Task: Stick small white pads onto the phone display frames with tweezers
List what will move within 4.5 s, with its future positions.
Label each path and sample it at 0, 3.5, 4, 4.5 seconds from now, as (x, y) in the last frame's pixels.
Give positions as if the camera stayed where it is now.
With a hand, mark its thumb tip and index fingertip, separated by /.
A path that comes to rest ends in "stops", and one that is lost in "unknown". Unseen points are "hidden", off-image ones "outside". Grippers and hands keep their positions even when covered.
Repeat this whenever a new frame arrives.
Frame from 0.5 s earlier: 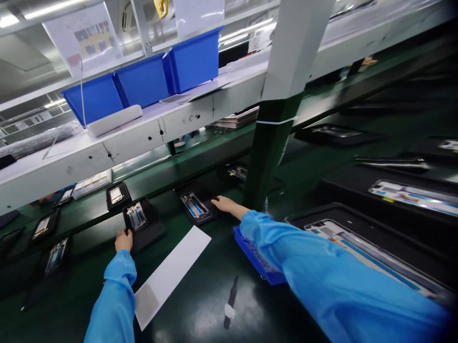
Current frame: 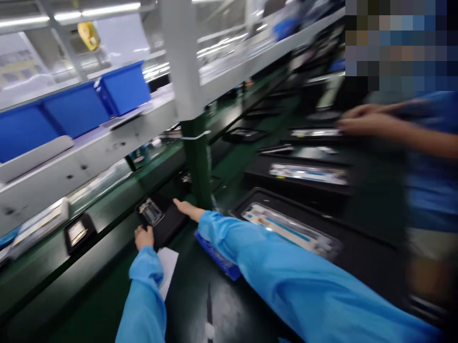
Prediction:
black tray with phone display frame: (155, 216) hidden (147, 215) (256, 260)

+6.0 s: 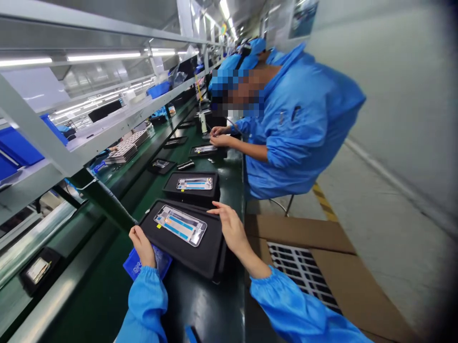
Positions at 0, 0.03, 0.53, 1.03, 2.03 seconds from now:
left hand: (135, 228)/(138, 228) (136, 228)/(138, 228) (145, 224)/(144, 223) (136, 219)/(140, 218) outside
right hand: (224, 211)/(210, 214) (223, 212)/(210, 214) (236, 209)/(216, 213) (231, 212)/(211, 210) outside

